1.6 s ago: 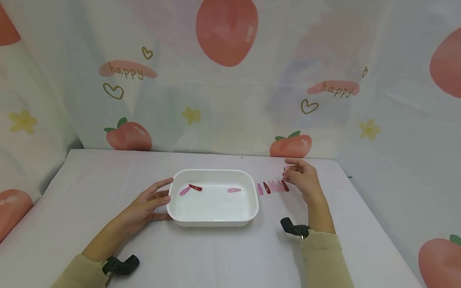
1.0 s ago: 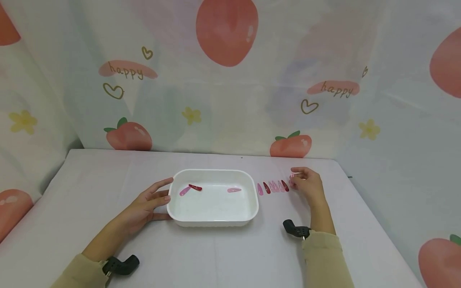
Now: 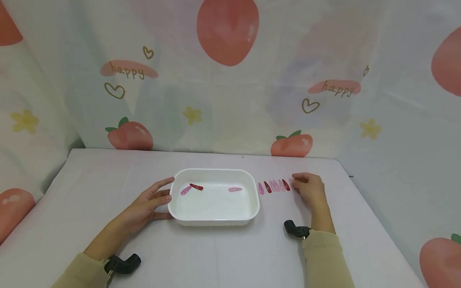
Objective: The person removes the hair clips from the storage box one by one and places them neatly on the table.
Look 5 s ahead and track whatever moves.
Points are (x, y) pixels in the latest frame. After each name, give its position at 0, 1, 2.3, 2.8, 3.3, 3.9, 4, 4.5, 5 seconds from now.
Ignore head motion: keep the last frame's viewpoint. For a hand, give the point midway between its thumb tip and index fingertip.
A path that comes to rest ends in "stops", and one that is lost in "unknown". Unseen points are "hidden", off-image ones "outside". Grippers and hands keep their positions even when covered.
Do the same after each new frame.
light pink hair clip: (235, 190) (235, 190) (222, 190) (215, 192) (215, 196) (216, 183) (219, 182) (232, 173) (251, 165)
right hand: (301, 178) (246, 171) (222, 196) (225, 195) (224, 198) (222, 181) (224, 179) (238, 172) (255, 163)

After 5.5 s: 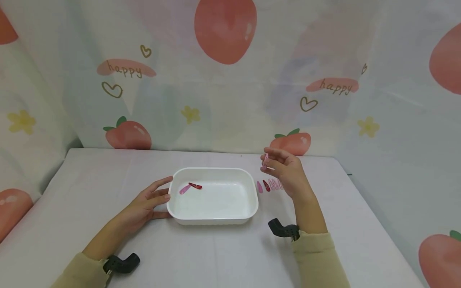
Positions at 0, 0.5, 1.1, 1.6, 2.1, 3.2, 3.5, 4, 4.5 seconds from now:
light pink hair clip: (267, 159) (276, 160) (291, 163) (296, 171) (296, 181) stops
right hand: (271, 155) (282, 155) (298, 157) (304, 165) (304, 175) (297, 160) (279, 157) (247, 166) (222, 174)

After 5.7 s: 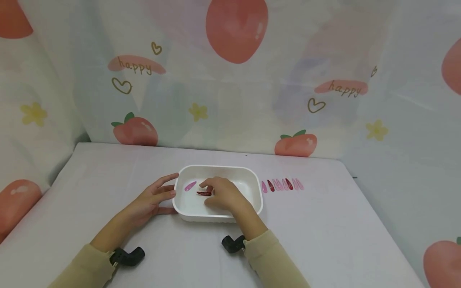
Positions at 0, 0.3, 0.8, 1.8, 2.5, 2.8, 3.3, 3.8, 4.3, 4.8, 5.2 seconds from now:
dark red hair clip: (204, 194) (204, 193) (205, 193) (207, 172) (212, 166) (209, 169) (227, 168) (251, 174) (270, 171) (286, 170) (294, 169)
right hand: (212, 194) (213, 195) (215, 193) (216, 172) (220, 169) (216, 168) (234, 163) (256, 170) (276, 167) (291, 163) (299, 163)

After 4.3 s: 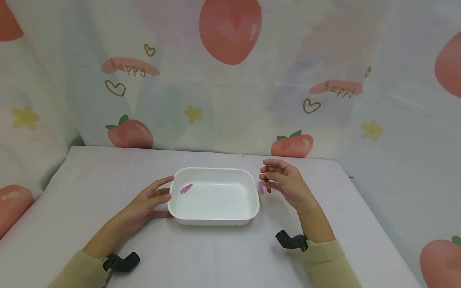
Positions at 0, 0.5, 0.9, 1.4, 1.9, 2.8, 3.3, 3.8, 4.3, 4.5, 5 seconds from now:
dark red hair clip: (266, 173) (281, 171) (289, 171) (300, 173) (304, 182) (302, 187) stops
right hand: (272, 168) (287, 164) (295, 164) (306, 167) (311, 175) (311, 179) (302, 166) (270, 165) (232, 170) (216, 173) (191, 187)

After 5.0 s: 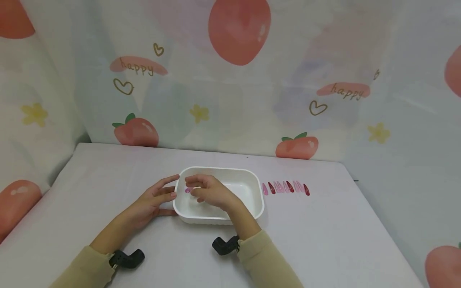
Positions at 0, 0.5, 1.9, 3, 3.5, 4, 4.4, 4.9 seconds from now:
bright pink hair clip: (189, 190) (187, 191) (199, 198) (206, 177) (228, 181) (245, 182) (264, 180) (293, 175)
right hand: (196, 186) (198, 194) (208, 203) (212, 173) (233, 176) (251, 177) (271, 175) (299, 172)

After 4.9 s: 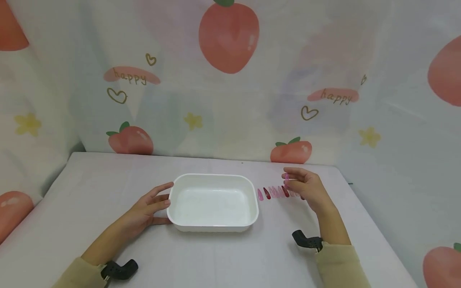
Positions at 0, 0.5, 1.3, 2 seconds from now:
bright pink hair clip: (287, 179) (300, 184) (309, 191) hidden
right hand: (292, 176) (306, 177) (315, 186) unknown

